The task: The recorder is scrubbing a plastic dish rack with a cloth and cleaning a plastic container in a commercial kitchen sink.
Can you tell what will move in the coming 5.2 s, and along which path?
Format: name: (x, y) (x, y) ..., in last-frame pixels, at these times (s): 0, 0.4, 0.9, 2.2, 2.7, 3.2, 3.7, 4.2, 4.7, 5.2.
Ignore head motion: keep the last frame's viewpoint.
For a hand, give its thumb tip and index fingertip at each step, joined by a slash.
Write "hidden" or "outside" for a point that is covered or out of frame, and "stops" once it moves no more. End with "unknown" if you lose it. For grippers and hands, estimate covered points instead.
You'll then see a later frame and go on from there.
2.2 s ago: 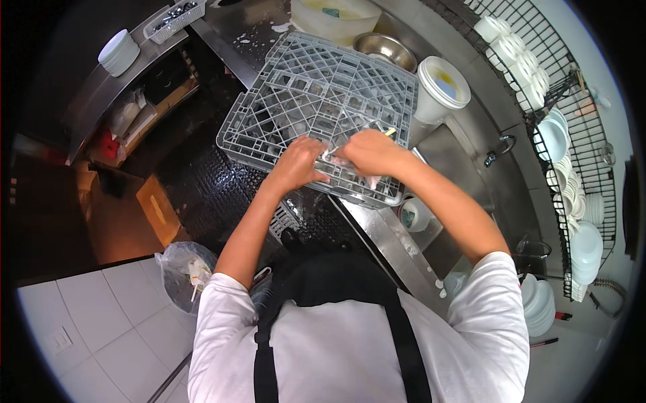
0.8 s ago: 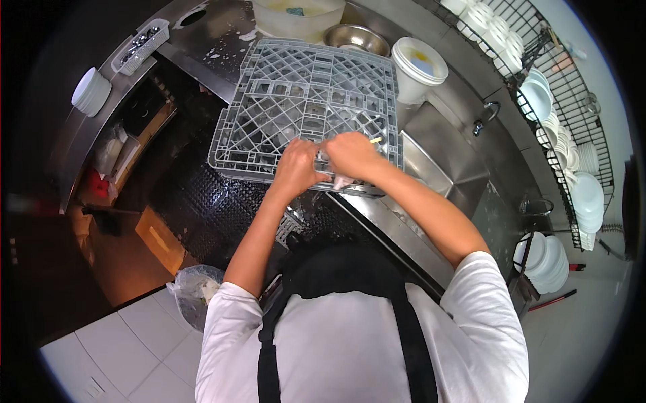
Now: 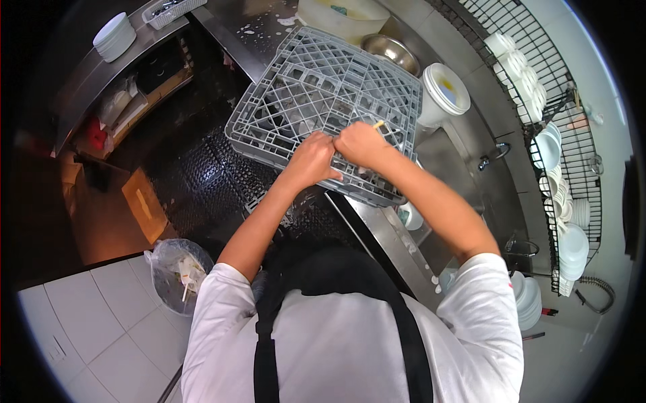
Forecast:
pink cloth wrapped around a yellow-handled tool: (355, 145) (364, 148) (356, 142) (375, 124) (359, 123) (367, 132) (360, 133) (379, 121) (376, 121) (365, 121)
left hand: (336, 176)/(333, 152) (337, 178)/(335, 152) (336, 177)/(335, 153) (349, 149)/(342, 134) (345, 141)/(341, 133) (347, 143)/(342, 136) (344, 143)/(339, 134) (344, 138)/(338, 133) (346, 138)/(340, 134) (348, 139)/(338, 139)
right hand: (348, 149)/(351, 149) (357, 148)/(355, 145) (347, 150)/(352, 149) (369, 123)/(371, 122) (353, 133)/(357, 131) (362, 128)/(360, 125) (354, 136)/(356, 131) (383, 114)/(380, 110) (374, 121)/(375, 119) (358, 119)/(356, 118)

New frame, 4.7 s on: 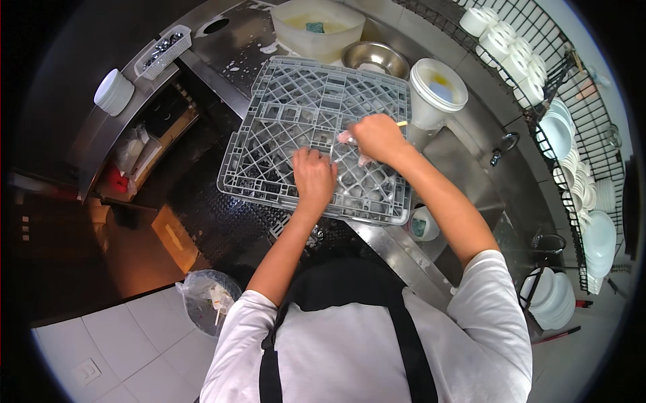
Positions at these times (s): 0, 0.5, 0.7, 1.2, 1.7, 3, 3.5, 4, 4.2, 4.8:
pink cloth wrapped around a yellow-handled tool: (361, 141) (352, 142) (351, 143) (421, 188) (397, 204) (423, 190) (396, 152) (410, 162) (426, 142) (412, 160)
left hand: (334, 164)/(328, 162) (337, 164)/(328, 166) (335, 164)/(326, 167) (357, 186)/(345, 173) (371, 226)/(367, 192) (372, 224)/(367, 193) stops
right hand: (360, 142)/(360, 139) (344, 142)/(342, 140) (345, 141)/(344, 137) (423, 185)/(417, 182) (396, 209)/(396, 205) (428, 185)/(424, 183) (392, 161)/(395, 158) (411, 153)/(411, 149) (431, 136)/(429, 134) (411, 155)/(410, 151)

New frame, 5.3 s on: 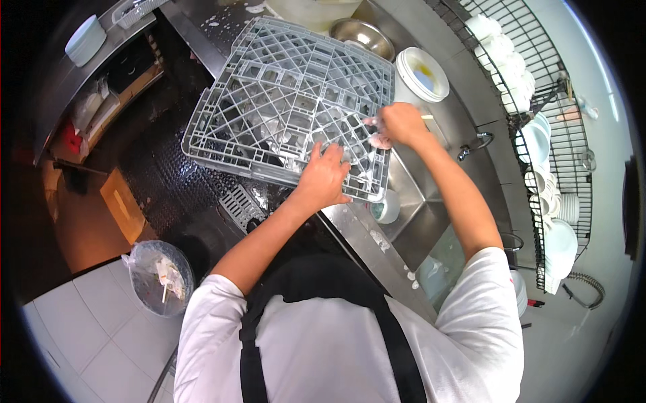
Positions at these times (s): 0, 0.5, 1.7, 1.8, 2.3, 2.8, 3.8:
pink cloth wrapped around a yellow-handled tool: (382, 131) (415, 143) (390, 158) (387, 151) (380, 155) (393, 157) (393, 162)
left hand: (347, 200)/(344, 167) (349, 199)/(345, 165) (355, 204)/(354, 175) stops
right hand: (386, 131)/(392, 125) (432, 142)/(428, 137) (390, 156)/(396, 158) (387, 155)/(392, 156) (382, 158)/(387, 156) (397, 156)/(397, 153) (388, 167)/(399, 164)

